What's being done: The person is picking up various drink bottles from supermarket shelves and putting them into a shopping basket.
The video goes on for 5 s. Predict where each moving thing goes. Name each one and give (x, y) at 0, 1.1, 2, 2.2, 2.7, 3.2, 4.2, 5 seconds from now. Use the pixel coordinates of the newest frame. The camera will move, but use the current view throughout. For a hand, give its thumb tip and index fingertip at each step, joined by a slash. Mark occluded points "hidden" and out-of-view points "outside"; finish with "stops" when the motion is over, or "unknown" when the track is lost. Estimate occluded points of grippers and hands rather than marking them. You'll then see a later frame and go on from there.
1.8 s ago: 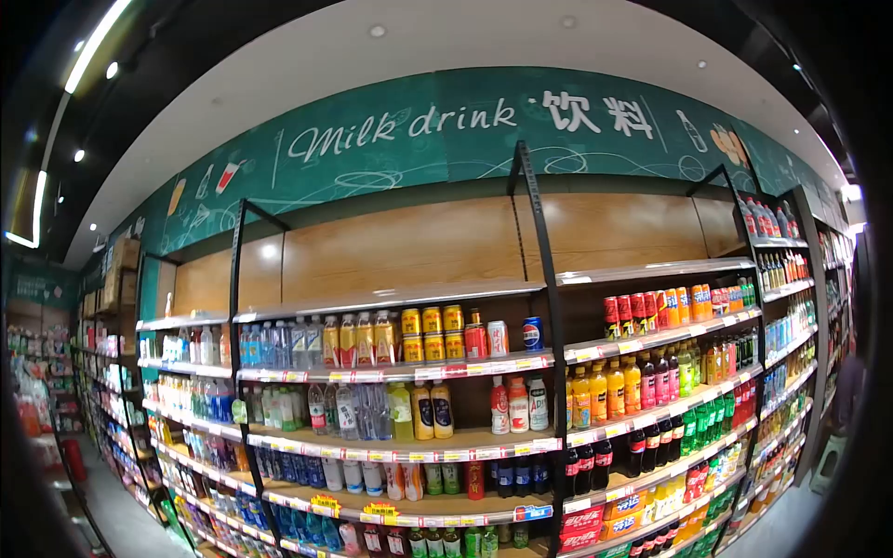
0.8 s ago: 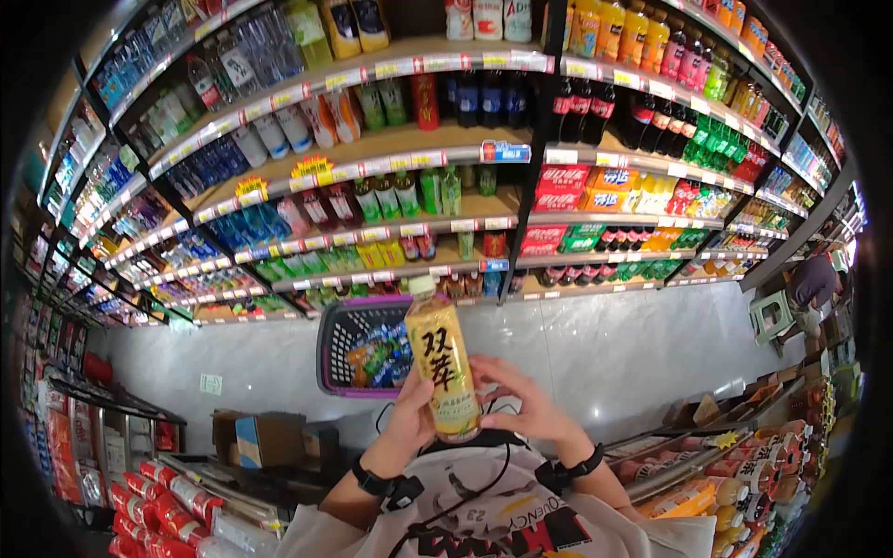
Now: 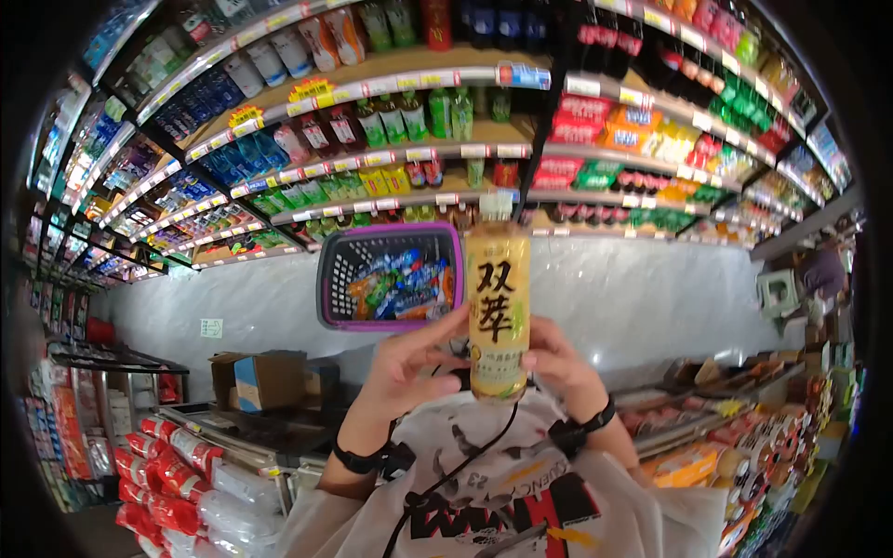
yellow-label tea bottle with white cap: (498, 300) (547, 302) (568, 311) (555, 312) (549, 319) (543, 321) (511, 312) (493, 297)
left hand: (460, 385)/(461, 302) (522, 400)/(523, 365) (542, 400)/(538, 374) (530, 402)/(526, 376) (512, 404)/(503, 370) (513, 414)/(499, 379) (504, 357)/(484, 300) (483, 363)/(472, 310)
right hand: (521, 360)/(487, 316) (567, 364)/(523, 305) (593, 335)/(548, 305) (576, 337)/(534, 306) (577, 350)/(524, 294) (567, 350)/(523, 305) (565, 314)/(518, 304) (521, 336)/(495, 315)

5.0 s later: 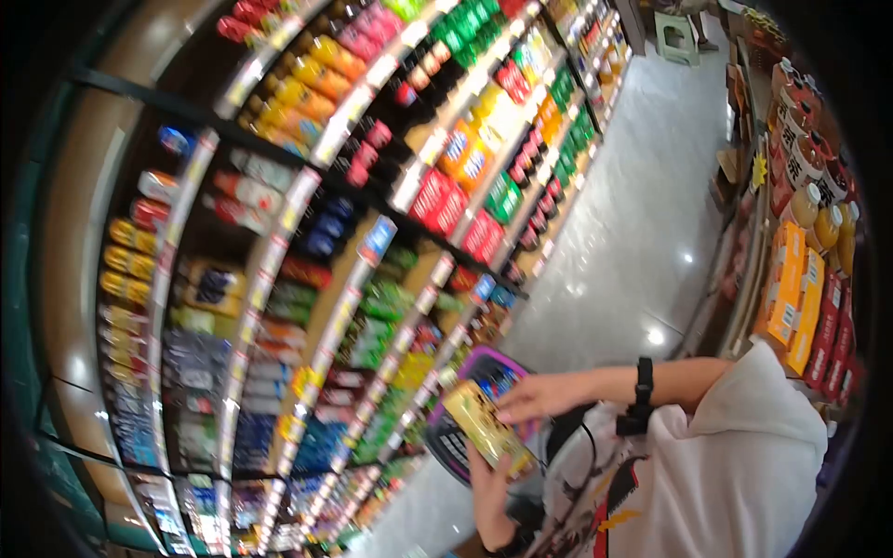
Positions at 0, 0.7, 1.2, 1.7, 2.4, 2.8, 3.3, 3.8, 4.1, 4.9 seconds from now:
yellow-label tea bottle with white cap: (486, 425) hidden hidden hidden (489, 407) (455, 343) (411, 297) stops

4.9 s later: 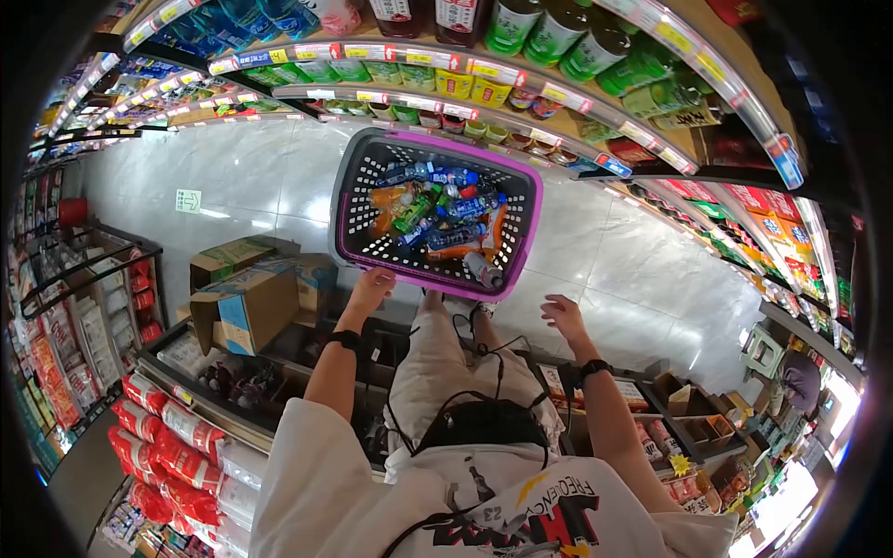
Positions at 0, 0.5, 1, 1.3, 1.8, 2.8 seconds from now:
green tea bottle with green cap: (413, 213) (413, 213) (421, 208) (418, 213) (430, 171) (813, 477)
left hand: (395, 282)/(394, 279) (406, 234)/(398, 221) (421, 232)/(406, 219) (423, 236)/(413, 231) (442, 183)/(413, 180) unknown
right hand: (540, 304)/(540, 296) (511, 331)/(511, 329) (493, 325)/(492, 321) (462, 293)/(458, 286) (411, 482)/(411, 467) outside

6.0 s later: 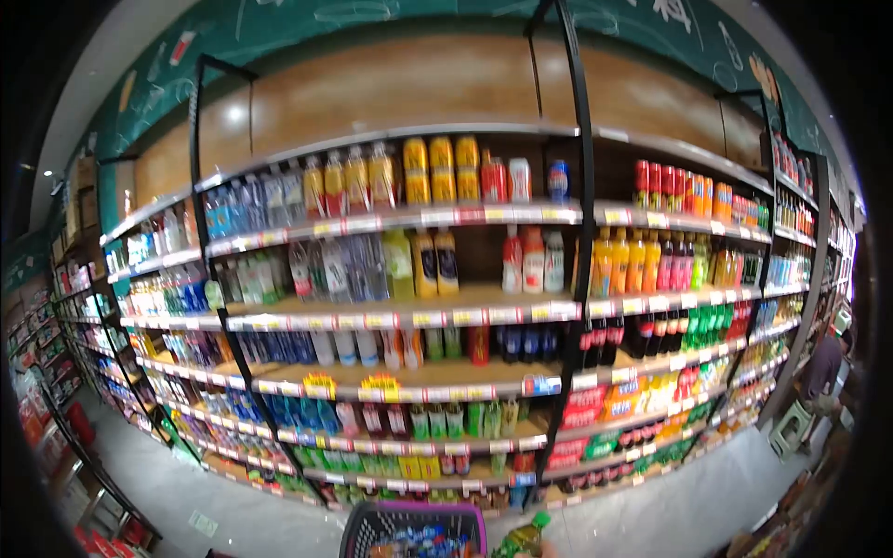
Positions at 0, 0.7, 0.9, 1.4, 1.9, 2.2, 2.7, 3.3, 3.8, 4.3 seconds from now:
green tea bottle with green cap: (519, 541) (488, 546) (503, 547) (527, 546) (523, 553) outside stops
left hand: outside/(480, 549) outside/(477, 550) outside/(491, 550) outside/(515, 550) outside/(507, 552) outside/(498, 556) outside stops
right hand: (512, 547)/(515, 528) (494, 557)/(496, 526) (509, 556)/(511, 527) (536, 556)/(537, 522) outside/(532, 527) outside/(526, 533) outside/(521, 535) stops

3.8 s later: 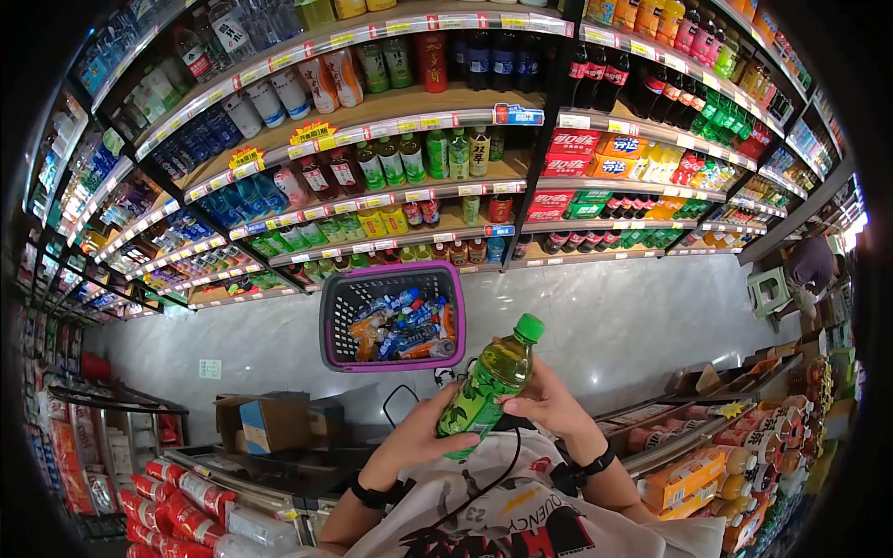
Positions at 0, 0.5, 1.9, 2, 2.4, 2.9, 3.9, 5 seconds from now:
green tea bottle with green cap: (487, 389) (483, 387) (483, 338) (482, 336) (499, 335) (516, 350) (514, 364) (411, 382)
left hand: (478, 439)/(473, 389) (476, 439)/(470, 387) (470, 407)/(450, 334) (474, 410)/(456, 335) (477, 407)/(456, 333) (482, 427)/(490, 367) (462, 405)/(456, 338) (412, 396)/(435, 361)
right hand: (502, 408)/(496, 346) (499, 402)/(495, 348) (477, 401)/(486, 329) (478, 395)/(488, 330) (494, 390)/(500, 326) (540, 396)/(498, 357) (536, 400)/(499, 364) (483, 428)/(463, 390)

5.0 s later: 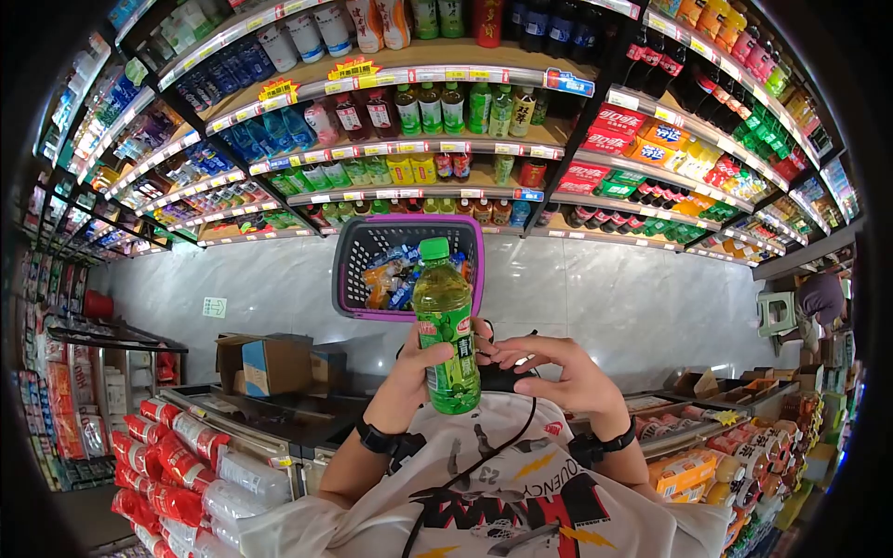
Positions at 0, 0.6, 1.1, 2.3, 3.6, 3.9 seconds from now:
green tea bottle with green cap: (446, 329) (469, 326) (461, 338) (476, 340) (546, 327) (544, 329)
left hand: (449, 344)/(473, 310) (482, 356)/(492, 314) (481, 366)/(481, 321) (478, 342)/(476, 302) (508, 373)/(515, 331) (502, 377)/(508, 334)
right hand: (515, 387)/(500, 344) (518, 382)/(508, 346) (510, 402)/(496, 354) (512, 369)/(505, 333) (551, 351)/(540, 320) (549, 351)/(538, 319)

